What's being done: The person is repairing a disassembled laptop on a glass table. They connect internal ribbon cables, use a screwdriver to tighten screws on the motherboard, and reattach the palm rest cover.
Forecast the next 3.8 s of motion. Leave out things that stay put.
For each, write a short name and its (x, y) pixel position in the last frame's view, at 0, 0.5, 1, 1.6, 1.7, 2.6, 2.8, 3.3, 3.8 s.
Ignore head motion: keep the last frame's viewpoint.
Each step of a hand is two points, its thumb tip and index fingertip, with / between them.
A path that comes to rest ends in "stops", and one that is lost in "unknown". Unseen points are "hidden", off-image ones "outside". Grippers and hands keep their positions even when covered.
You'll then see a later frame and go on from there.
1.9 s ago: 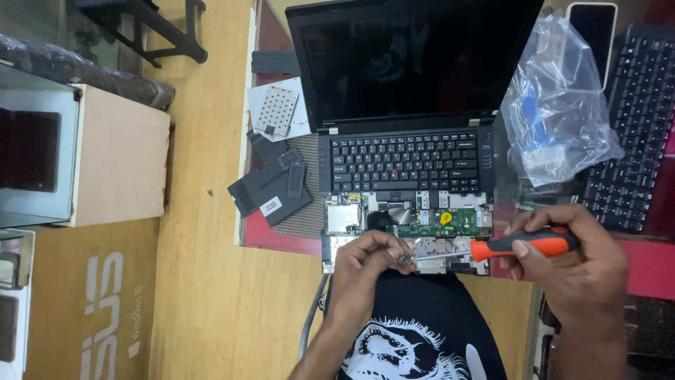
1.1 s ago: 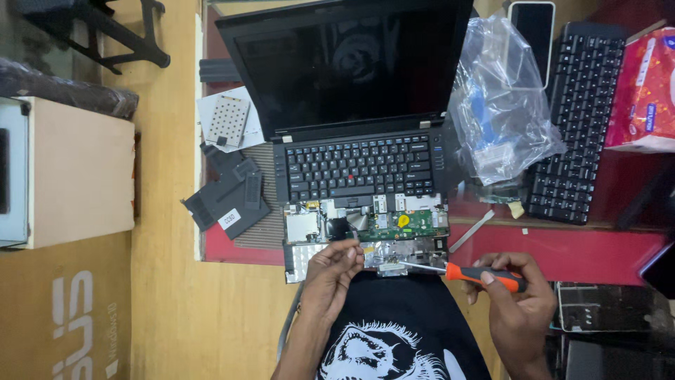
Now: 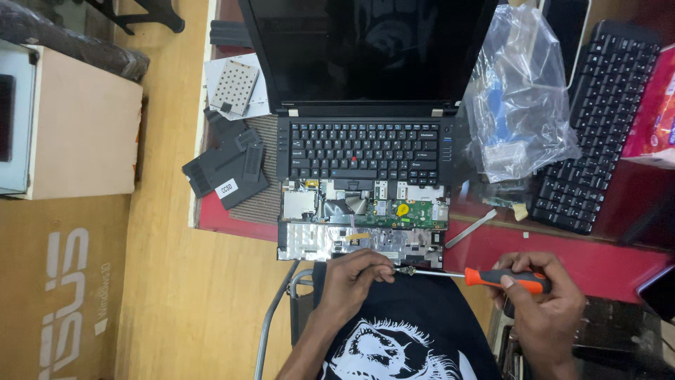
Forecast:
orange and black screwdriver: (485, 278) (481, 281) (471, 284) (484, 266) (505, 251) (480, 189) (476, 191) (465, 185) (432, 194)
left hand: (387, 267)/(392, 266) (380, 271)/(387, 272) (382, 270)/(387, 279) (400, 256)/(405, 247) (404, 240)/(387, 202) (389, 209)/(413, 179) (388, 211)/(413, 178) (392, 210)/(413, 178) (409, 198)/(417, 174)
right hand: (504, 277)/(516, 271) (502, 281)/(514, 275) (492, 288)/(503, 281) (510, 264)/(521, 259) (533, 252)/(549, 250) (488, 190)/(502, 177) (484, 191)/(502, 180) (477, 188)/(484, 174) (429, 208)/(431, 190)

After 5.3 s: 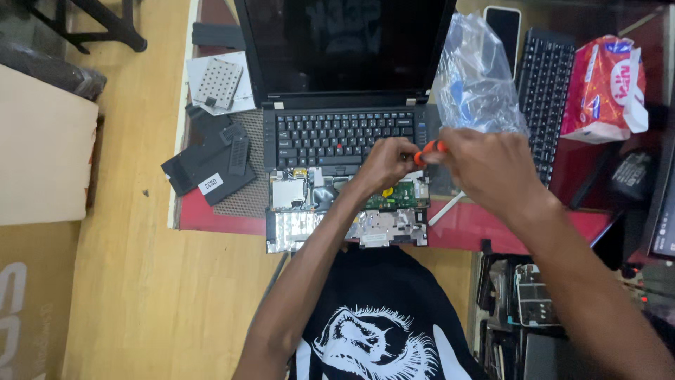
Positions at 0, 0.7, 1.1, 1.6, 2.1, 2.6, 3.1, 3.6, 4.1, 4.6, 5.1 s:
orange and black screwdriver: (426, 154) (413, 159) (424, 156) (423, 159) (422, 155) (444, 148) (529, 187) (533, 198) (510, 202) (504, 203) (513, 204)
left hand: (422, 170)/(423, 165) (398, 161)/(406, 156) (406, 176)/(409, 163) (402, 169)/(408, 158) (399, 172)/(404, 156) (415, 176)/(416, 166) (426, 220)/(422, 198) (420, 238)/(417, 216) (427, 250)/(417, 233) (431, 256)/(421, 234) (431, 239)/(426, 213)
right hand: (436, 158)/(449, 148) (415, 164)/(417, 155) (419, 161)/(417, 138) (425, 168)/(418, 153) (425, 164)/(414, 139) (447, 152)/(444, 130) (543, 198)/(575, 177) (558, 207)/(567, 172) (537, 203)/(548, 177) (525, 201)/(531, 172) (532, 200)/(551, 174)

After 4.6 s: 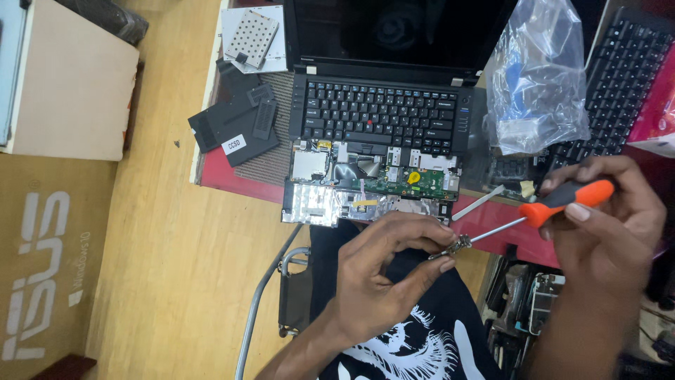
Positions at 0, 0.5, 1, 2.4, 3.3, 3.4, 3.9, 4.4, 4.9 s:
orange and black screwdriver: (546, 210) (557, 213) (587, 267) (471, 205) (335, 140) (304, 127) (280, 120) (231, 109) (246, 109)
left hand: (451, 259)/(444, 234) (454, 240)/(454, 211) (464, 232)/(472, 221) (340, 200)/(325, 188) (281, 173)/(274, 155) (277, 174)/(273, 145) (280, 174)/(286, 155) (281, 129)/(282, 128) (278, 127)/(278, 133)
right hand: (574, 212)/(588, 179) (581, 211)/(613, 185) (596, 284)/(664, 256) (483, 205)/(527, 203) (341, 143)/(350, 126) (314, 129)/(316, 113) (289, 123)/(284, 109) (278, 120)/(212, 105) (233, 120)/(262, 93)

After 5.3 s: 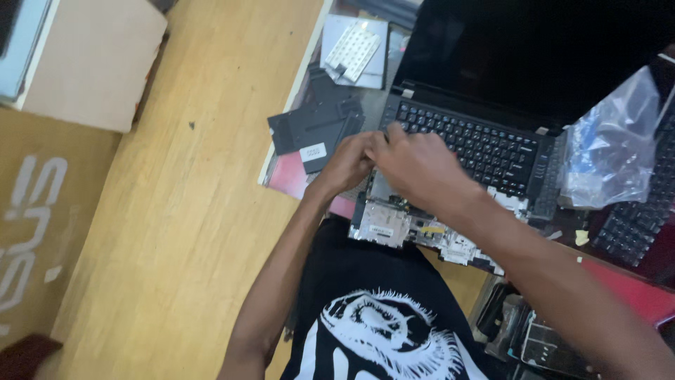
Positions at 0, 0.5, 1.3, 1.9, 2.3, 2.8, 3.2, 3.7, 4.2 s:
orange and black screwdriver: hidden hidden hidden hidden (477, 131) (570, 247) (553, 237) (564, 229) (566, 229)
left hand: (383, 152)/(389, 152) (363, 190)/(364, 185) (371, 178)/(370, 176) (382, 177)/(371, 175) (385, 168)/(372, 173) (383, 178)/(365, 172) (431, 245)/(433, 243) (392, 241)/(390, 242) (397, 243)/(392, 247)
right hand: (385, 157)/(382, 147) (388, 137)/(385, 124) (384, 144)/(377, 117) (391, 145)/(381, 117) (479, 142)/(488, 134) (555, 260)/(566, 260) (537, 246)/(550, 244) (547, 236)/(564, 234) (539, 280)/(527, 259)

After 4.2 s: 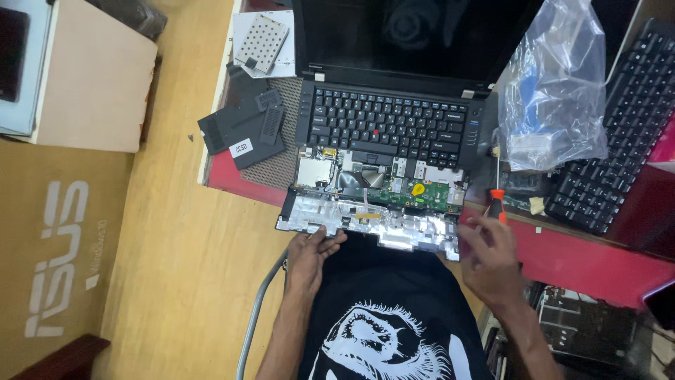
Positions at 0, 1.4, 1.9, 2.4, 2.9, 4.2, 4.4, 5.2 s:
laptop palm rest cover: (371, 223) (380, 185) (383, 186) (380, 184) stops
left hand: (327, 227)/(326, 231) (294, 170)/(290, 171) (305, 169)/(303, 154) (366, 183)/(369, 171) (370, 189)/(374, 159) (348, 204)/(362, 170) stops
right hand: (476, 252)/(456, 231) (470, 173)/(470, 164) (466, 173)/(463, 165) (465, 171)/(462, 165) (465, 167)/(462, 159) (468, 168)/(468, 162) (466, 167)/(469, 162) (434, 219)/(462, 167)

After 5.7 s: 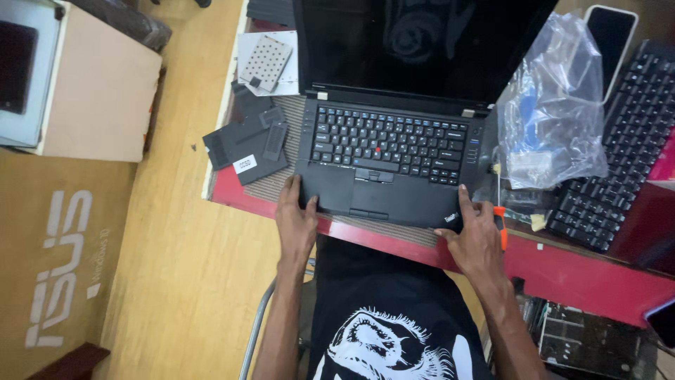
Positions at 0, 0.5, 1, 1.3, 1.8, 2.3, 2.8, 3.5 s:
left hand: (316, 197)/(299, 174) (314, 195)/(300, 171) (329, 213)/(305, 167) (325, 210)/(307, 172) stops
right hand: (437, 234)/(460, 188) (438, 234)/(461, 190) (438, 235)/(460, 188) (437, 232)/(459, 190) (439, 234)/(459, 193) (436, 232)/(458, 193) (408, 229)/(442, 181) (404, 231)/(415, 159)

